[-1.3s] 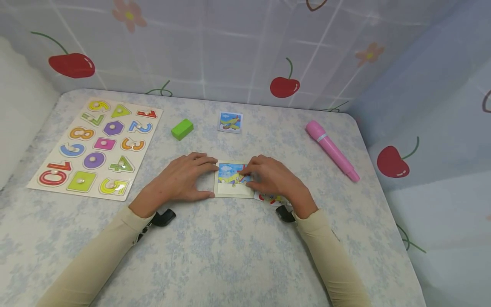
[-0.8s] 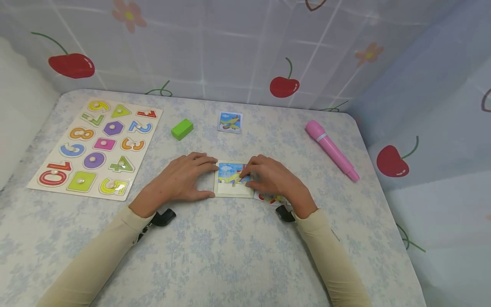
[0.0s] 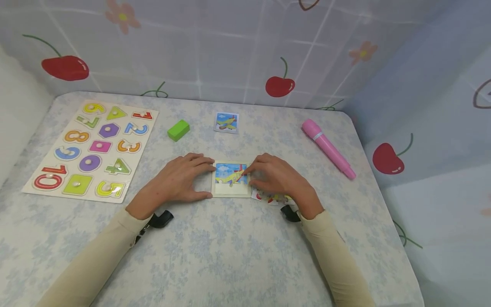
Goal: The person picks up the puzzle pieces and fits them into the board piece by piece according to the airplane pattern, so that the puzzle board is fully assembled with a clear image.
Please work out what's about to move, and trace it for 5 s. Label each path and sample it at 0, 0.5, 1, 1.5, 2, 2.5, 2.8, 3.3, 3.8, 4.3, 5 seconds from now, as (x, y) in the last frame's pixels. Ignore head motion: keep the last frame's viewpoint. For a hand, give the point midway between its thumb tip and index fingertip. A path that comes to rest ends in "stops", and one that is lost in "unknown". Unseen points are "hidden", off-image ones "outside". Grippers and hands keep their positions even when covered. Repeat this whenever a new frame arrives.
white and red puzzle piece: (258, 195) (258, 195) (258, 194) (257, 194) (258, 192) (253, 188) (248, 186) (239, 186) (230, 188) (222, 189) (220, 189)
right hand: (250, 180) (259, 187) (259, 195) (259, 196) (260, 194) (255, 190) (250, 188) (241, 189) (231, 189) (225, 191) (224, 191)

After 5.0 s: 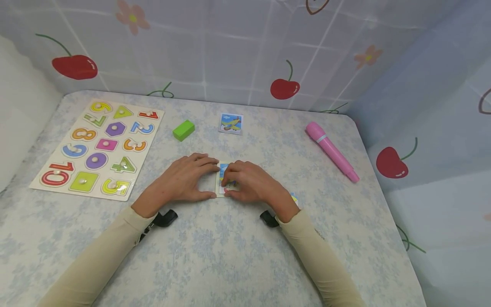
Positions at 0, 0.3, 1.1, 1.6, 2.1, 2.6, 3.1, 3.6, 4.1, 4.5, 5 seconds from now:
yellow, red and white puzzle piece: hidden hidden hidden hidden (277, 199) (276, 199) (272, 198) (261, 192) (246, 189) (240, 188) (236, 187)
right hand: (228, 191) (230, 190) (254, 187) (265, 192) (272, 197) (278, 202) (275, 200) (262, 194) (250, 192) (244, 190) (239, 190)

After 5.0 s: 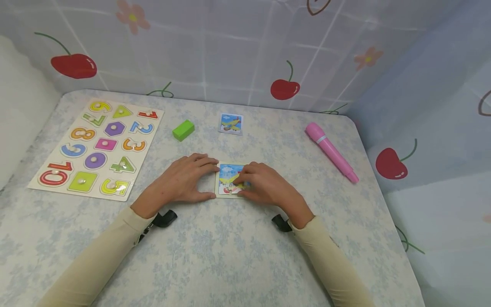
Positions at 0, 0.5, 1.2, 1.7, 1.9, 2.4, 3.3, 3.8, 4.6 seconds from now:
yellow wingtip puzzle piece: hidden hidden hidden hidden hidden hidden (292, 200) (285, 198) (266, 192)
right hand: (239, 191) (238, 192) (237, 193) (247, 188) (256, 187) (275, 189) (291, 202) (285, 200) (266, 195)

